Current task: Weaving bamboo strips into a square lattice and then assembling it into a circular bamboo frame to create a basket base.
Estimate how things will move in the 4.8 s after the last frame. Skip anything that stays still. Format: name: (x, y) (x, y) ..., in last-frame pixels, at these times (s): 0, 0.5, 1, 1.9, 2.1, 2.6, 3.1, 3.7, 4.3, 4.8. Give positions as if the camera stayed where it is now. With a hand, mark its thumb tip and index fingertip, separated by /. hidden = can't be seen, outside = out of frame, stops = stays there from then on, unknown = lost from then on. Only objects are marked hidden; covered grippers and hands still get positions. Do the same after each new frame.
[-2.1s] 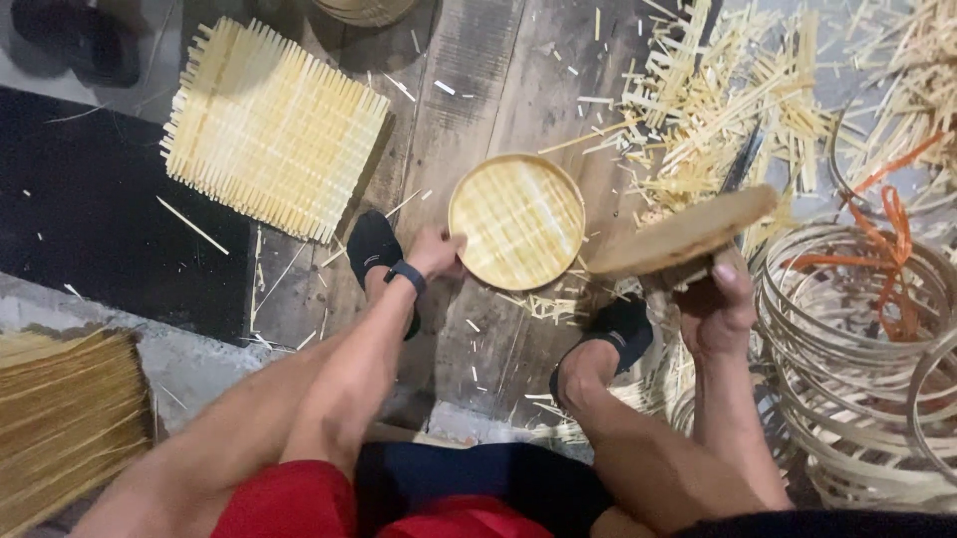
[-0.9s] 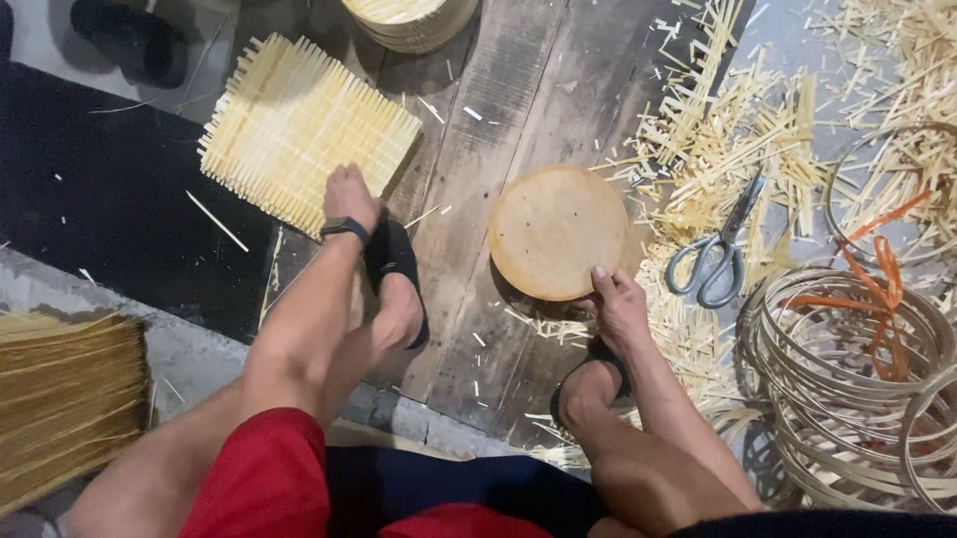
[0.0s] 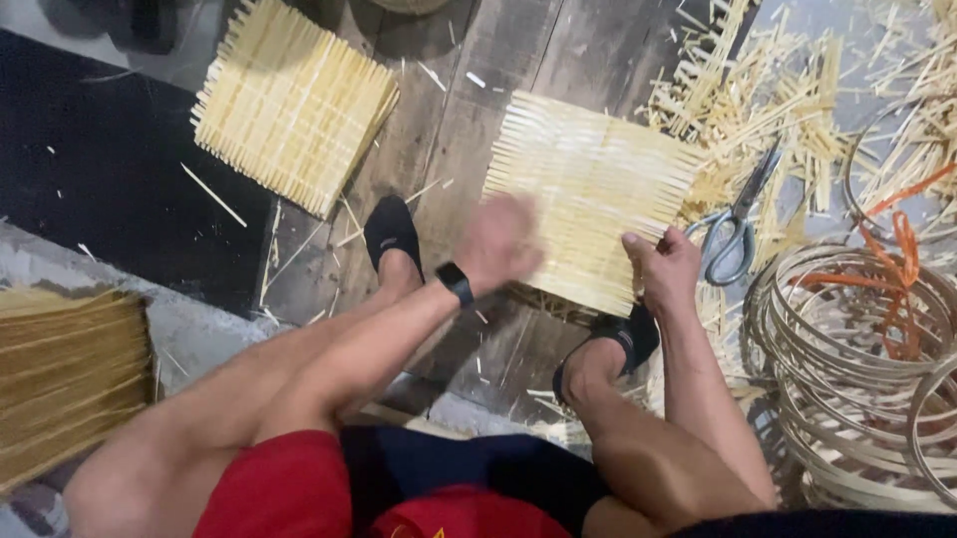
square woven bamboo mat: (586, 200) (577, 216) (569, 211) (595, 225) stops
thin bamboo hoop: hidden hidden outside (739, 183) (666, 248) (632, 273) (655, 258) (647, 286) outside hidden
thin bamboo hoop: (936, 418) (936, 418) (936, 418) (936, 418) (936, 418) (936, 418) (936, 418) (936, 418) outside (752, 245)
left hand: (533, 247)/(528, 224) (503, 216)/(494, 204) (496, 192)/(449, 149) (603, 159)/(631, 175) (593, 171)/(604, 198) (589, 184)/(579, 212) (586, 216)/(598, 211) (624, 225)/(622, 176) (588, 226)/(588, 202) (678, 270)/(689, 252)
right hand: (626, 243)/(633, 238) (623, 252)/(635, 244) (920, 407)/(953, 425) (832, 274)/(813, 263) (812, 240)/(772, 218) (736, 217)/(737, 254) (749, 288)/(724, 280) (735, 272)/(727, 263) (926, 399)/(931, 402) (778, 281)/(797, 266)

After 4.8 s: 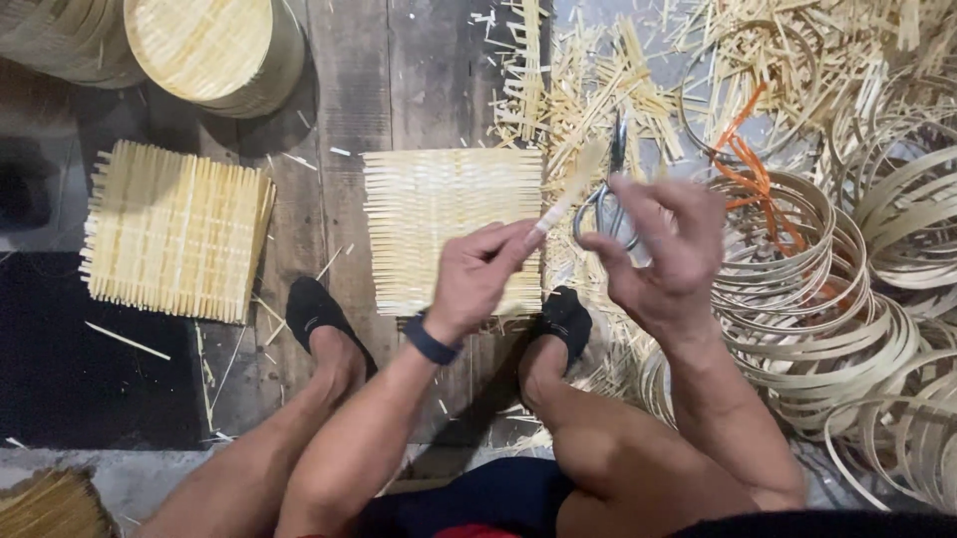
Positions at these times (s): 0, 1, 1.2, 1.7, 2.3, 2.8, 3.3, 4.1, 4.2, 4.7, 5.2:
square woven bamboo mat: (453, 232) (453, 232) (453, 232) (453, 232) (453, 232) (453, 232) (453, 232) (453, 232) (453, 232) (453, 232) (466, 213)
thin bamboo hoop: (568, 197) (488, 252) (479, 179) (462, 255) (444, 213) (458, 219) (468, 231) (463, 233) (460, 237) (463, 240) (470, 226)
left hand: (529, 240)/(537, 221) (429, 173)/(446, 203) (378, 178)/(402, 198) (414, 179)/(424, 208) (378, 180)/(385, 182) (406, 220)/(396, 212) (414, 227)/(402, 222) (413, 229)/(398, 226) (411, 233)/(401, 228) (410, 238)/(401, 232) (465, 166)/(466, 156)
right hand: (584, 221)/(593, 204) (571, 187)/(565, 164) (607, 169)/(573, 183) (571, 167)/(567, 209) (549, 189)/(551, 180) (540, 205)/(543, 194) (539, 212)/(545, 205) (536, 214)/(550, 205) (537, 214)/(543, 208) (540, 214)/(544, 210) (453, 296)/(450, 241)

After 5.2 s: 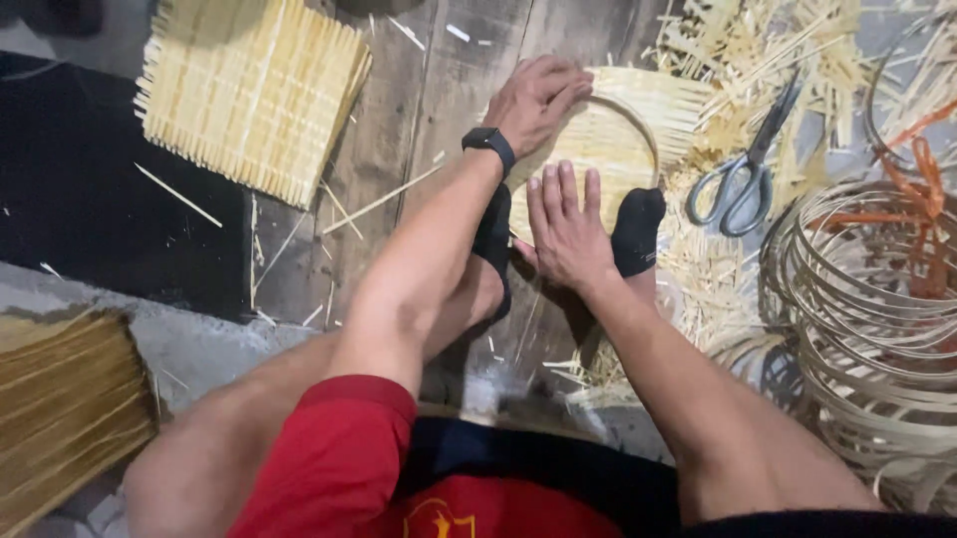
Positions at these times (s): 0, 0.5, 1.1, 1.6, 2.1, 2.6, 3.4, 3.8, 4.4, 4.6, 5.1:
round wooden mold with block handle: hidden hidden hidden (569, 140) (606, 149) (599, 159) (608, 177) (602, 158) (608, 165) (611, 159) (610, 170)
square woven bamboo mat: (594, 157) (563, 141) (585, 151) (669, 128) (718, 58) (714, 113) (648, 120) (671, 92) (629, 123) (638, 108) (676, 97)
thin bamboo hoop: (583, 172) (567, 158) (571, 143) hidden hidden hidden hidden hidden hidden hidden hidden
large metal scissors: (749, 161) (749, 161) (749, 161) (763, 141) (747, 179) (684, 202) (678, 162) (690, 151) (682, 162) (693, 159) (694, 148)
left hand: (583, 86)/(587, 73) (578, 65)/(575, 66) (594, 110)/(568, 61) (530, 204)/(541, 187) (607, 206)/(632, 103) (620, 193)/(602, 101) (593, 205)/(646, 124) (636, 184)/(619, 122) (621, 201)/(619, 134) (616, 199)/(596, 102) (587, 216)/(640, 129)
right hand: (518, 240)/(536, 177) (595, 99)/(604, 70) (765, 72)/(759, 65) (715, 212)/(727, 208) (700, 225)/(711, 215) (682, 223)/(717, 206) (684, 192)/(732, 186) (692, 188)/(738, 165) (697, 185)/(729, 180) (700, 188)/(729, 185) (684, 189)/(737, 179)

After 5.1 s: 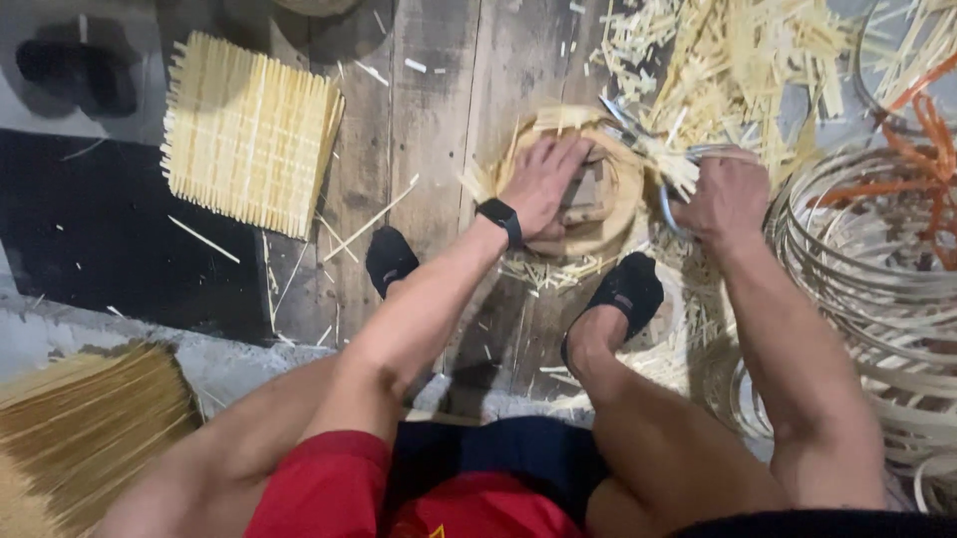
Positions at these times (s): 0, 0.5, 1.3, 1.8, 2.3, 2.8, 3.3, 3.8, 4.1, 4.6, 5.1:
large metal scissors: (658, 154) (652, 162) (659, 168) (653, 168) (648, 171) (656, 165) (690, 151) (714, 156) stops
left hand: (559, 233)/(588, 145) (592, 223)/(560, 128) (567, 250)/(592, 145) (597, 215)/(568, 163) (594, 223)/(583, 181) (571, 229)/(584, 193) (542, 239)/(574, 217) (575, 126)/(569, 125) (588, 128)/(577, 121) (512, 181)/(508, 179) (526, 225)/(534, 220)
right hand: (662, 195)/(717, 178) (662, 193)/(707, 171) (672, 197)/(718, 173) (668, 198)/(712, 177) (655, 189)/(700, 169) (664, 186)/(714, 186) (687, 181)/(712, 193) (641, 194)/(662, 181) (634, 186)/(639, 191) (635, 215)/(634, 217) (612, 221)/(606, 233)

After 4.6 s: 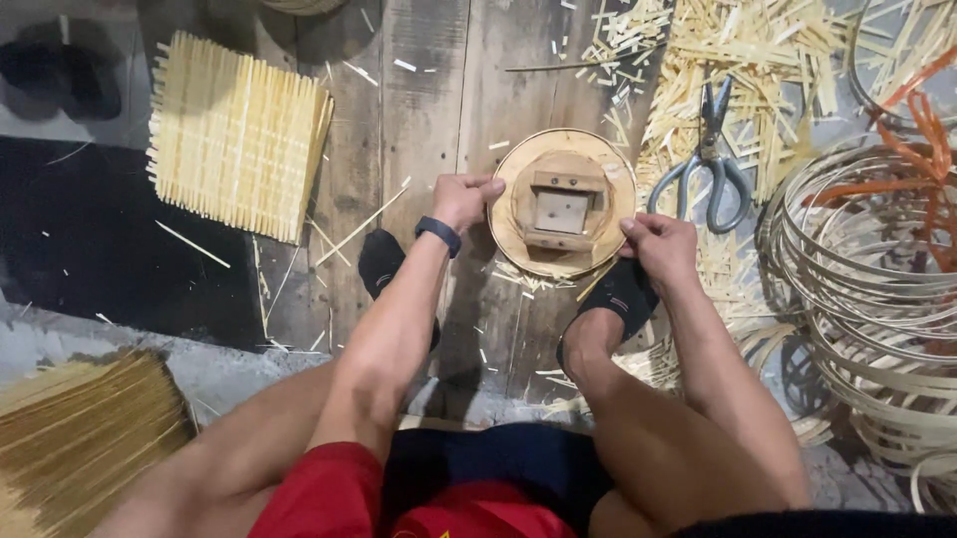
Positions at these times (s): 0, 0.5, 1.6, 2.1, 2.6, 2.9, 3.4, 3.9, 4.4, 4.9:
round wooden mold with block handle: (562, 202) (559, 188) (548, 202) (618, 226) (565, 195) (554, 172) (550, 160) hidden hidden hidden
thin bamboo hoop: (562, 202) (559, 188) (545, 199) (527, 52) hidden hidden hidden hidden hidden hidden
square woven bamboo mat: (239, 136) (239, 136) (239, 136) (239, 136) (239, 136) (239, 136) (211, 136) (526, 159) (543, 153) (531, 159)
thin bamboo hoop: (911, 63) (911, 63) (911, 63) (911, 63) (911, 63) (911, 63) (911, 63) (911, 63) (911, 63) outside
left hand: (501, 183)/(497, 181) (517, 228)/(524, 222) (474, 177)/(493, 183) (465, 114)/(478, 118) (524, 191)/(524, 187) (413, 150)/(376, 131) (267, 135)/(264, 137) (509, 268)/(524, 243) (462, 173)/(453, 170) (456, 172)/(430, 147)
right hand: (625, 217)/(624, 219) (603, 224)/(597, 236) (521, 247)/(555, 171) (616, 263)/(688, 178) (649, 191)/(609, 183) (598, 211)/(593, 206) (597, 197)/(593, 197) (604, 183)/(613, 175) (610, 194)/(621, 187) (883, 145)/(890, 136)

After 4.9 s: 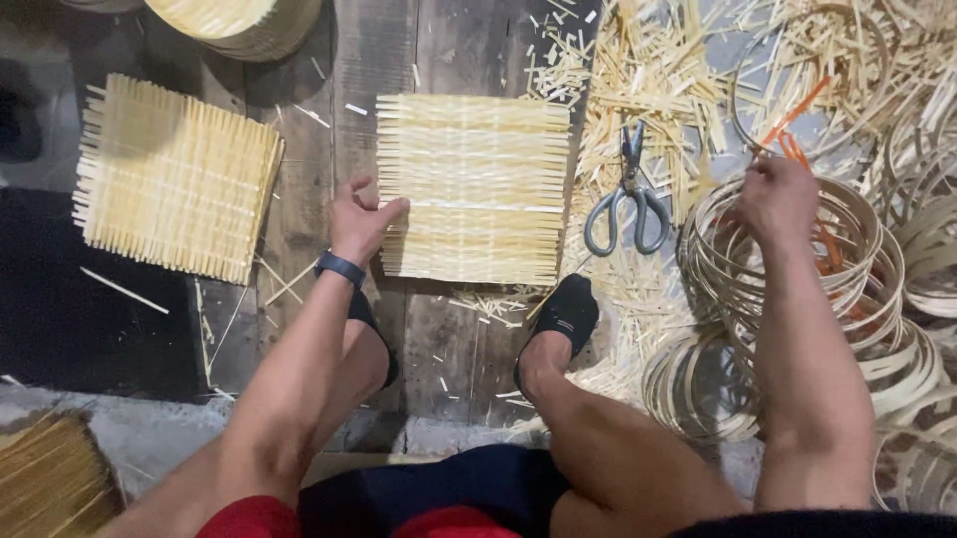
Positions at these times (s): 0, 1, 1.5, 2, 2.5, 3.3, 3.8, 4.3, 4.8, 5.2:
thin bamboo hoop: (812, 82) (524, 194) (521, 288) (503, 357) (483, 262) (456, 209) (464, 220) (473, 219) (471, 219) (476, 239)
left hand: (403, 200)/(376, 177) (445, 96)/(464, 109) (468, 199)/(492, 199) (467, 164)/(479, 239) (424, 172)/(437, 191) (404, 175)/(404, 169) (415, 198)/(411, 193) (422, 197)/(412, 192) (422, 194)/(413, 185) (428, 215)/(418, 201)
right hand: (751, 173)/(755, 166) (607, 273)/(566, 263) (539, 194)/(530, 187) (492, 239)/(486, 237) (618, 183)/(587, 199) (562, 177)/(567, 173) (559, 196)/(568, 186) (559, 198)/(565, 191) (561, 202)/(568, 195) (541, 224)/(561, 193)

